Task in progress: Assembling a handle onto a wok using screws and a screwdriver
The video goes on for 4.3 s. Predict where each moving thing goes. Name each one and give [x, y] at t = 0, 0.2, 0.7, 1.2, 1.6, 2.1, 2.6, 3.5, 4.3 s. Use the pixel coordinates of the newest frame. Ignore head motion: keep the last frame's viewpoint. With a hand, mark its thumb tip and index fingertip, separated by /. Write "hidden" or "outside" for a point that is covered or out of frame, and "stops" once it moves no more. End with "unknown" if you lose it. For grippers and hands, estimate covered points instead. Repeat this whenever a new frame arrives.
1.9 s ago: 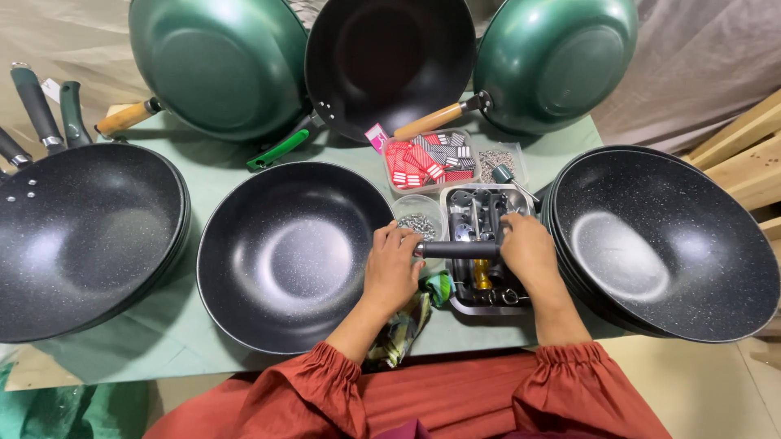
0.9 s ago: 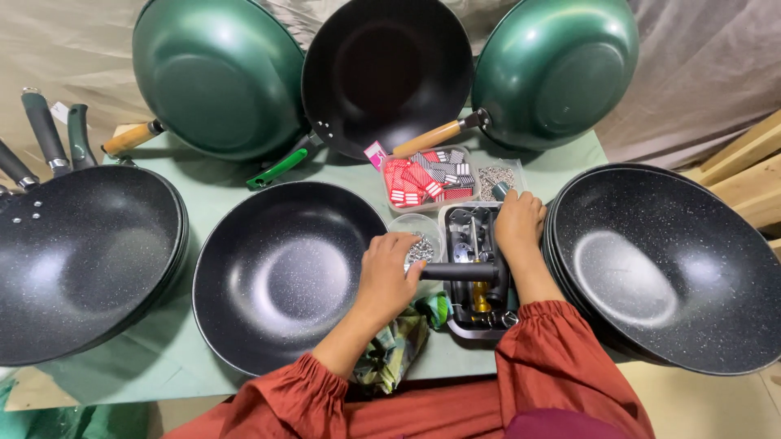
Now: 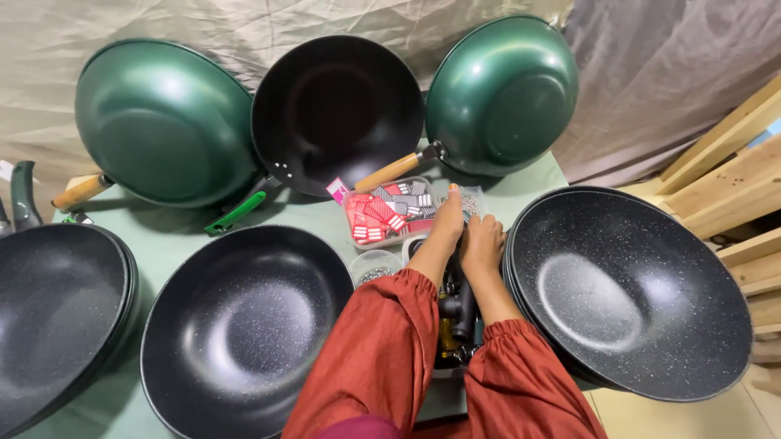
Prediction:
dark green handle end cap: [464, 216] [463, 216] [467, 216] [457, 227] [449, 225] [381, 283] [272, 376] [215, 353] [281, 361]
long metal eye bolt: hidden hidden hidden hidden [439, 197] [366, 266] [320, 349] [310, 321] [343, 316]
left hand: [451, 183]/[459, 207] [450, 188]/[459, 207] [456, 198]/[460, 203] [449, 216]/[448, 212] [446, 211]/[445, 208] [362, 257]/[369, 268] [288, 381]/[298, 358] [247, 334]/[255, 321] [289, 335]/[294, 329]
right hand: [467, 229]/[474, 228] [462, 229]/[472, 224] [467, 232]/[476, 222] [463, 241]/[469, 225] [449, 249]/[458, 216] [392, 283]/[388, 253] [347, 336]/[344, 332] [360, 332]/[349, 331] [374, 315]/[374, 290]

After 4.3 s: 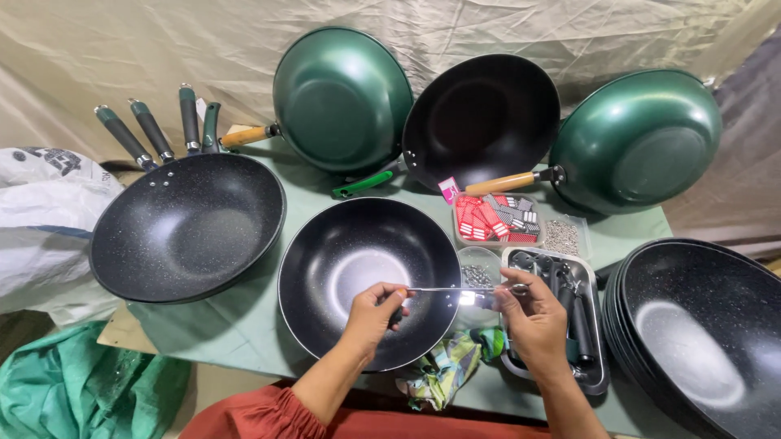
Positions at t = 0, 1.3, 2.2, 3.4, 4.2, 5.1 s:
dark green handle end cap: [394, 312] [368, 293] [370, 258] [436, 315] [511, 322] [655, 342]
long metal eye bolt: [461, 289] [426, 299] [424, 285] [392, 281] [470, 295] [598, 318]
left hand: [405, 293]/[408, 291] [397, 281]/[404, 277] [352, 248]/[370, 244] [423, 297]/[432, 295] [498, 311]/[504, 309] [471, 306]/[476, 291]
right hand: [498, 292]/[500, 272] [442, 326]/[433, 317] [463, 317]/[452, 307] [446, 333]/[440, 303] [502, 327]/[501, 304] [629, 336]/[651, 333]

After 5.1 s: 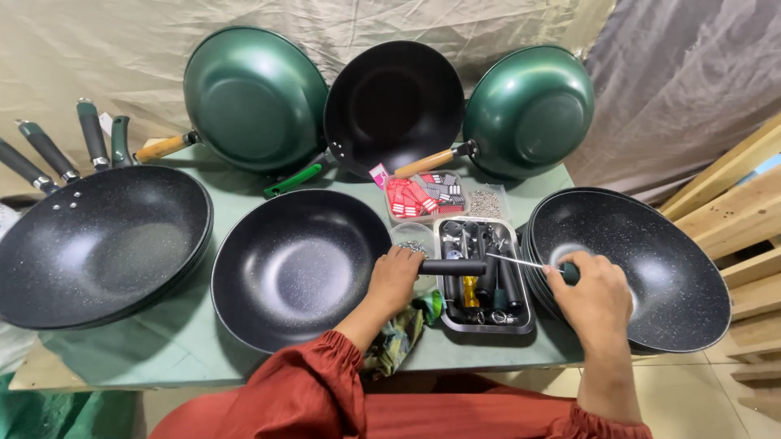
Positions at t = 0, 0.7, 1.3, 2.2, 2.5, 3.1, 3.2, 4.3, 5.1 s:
dark green handle end cap: [569, 273] [498, 279] [489, 279] stops
black cylindrical handle grip: [453, 267] [451, 275] [447, 278] [444, 279] stops
right hand: [548, 272]/[565, 266] [477, 288]/[489, 272] [478, 295]/[484, 272] [477, 291]/[477, 269] [475, 292]/[473, 268] [477, 286]/[475, 267] [475, 290]/[474, 262] [479, 283]/[478, 266] [479, 287]/[479, 267]

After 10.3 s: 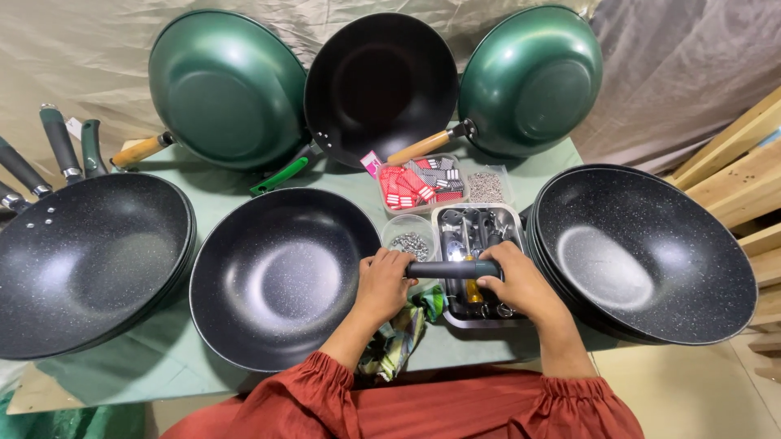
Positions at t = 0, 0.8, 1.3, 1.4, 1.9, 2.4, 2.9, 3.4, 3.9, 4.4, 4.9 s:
right hand: [480, 283]/[480, 259] [481, 283]/[481, 257] [481, 282]/[480, 259] [481, 275]/[479, 257] [483, 274]/[480, 257] [488, 277]/[485, 257] [501, 264]/[495, 250] [519, 259]/[517, 248] [506, 282]/[507, 258] [508, 274]/[500, 262] [512, 265]/[509, 255]

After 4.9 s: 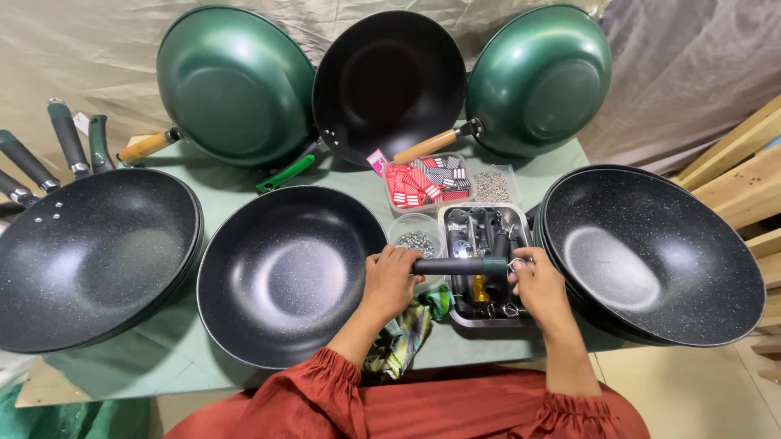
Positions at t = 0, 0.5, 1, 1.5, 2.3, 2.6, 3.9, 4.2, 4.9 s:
right hand: [518, 265]/[515, 255] [517, 270]/[506, 266] [510, 280]/[511, 255] [515, 269]/[504, 269] [519, 264]/[507, 263] [515, 263]/[509, 254] [516, 262]/[505, 265] [514, 266]/[508, 252] [512, 272]/[507, 255]

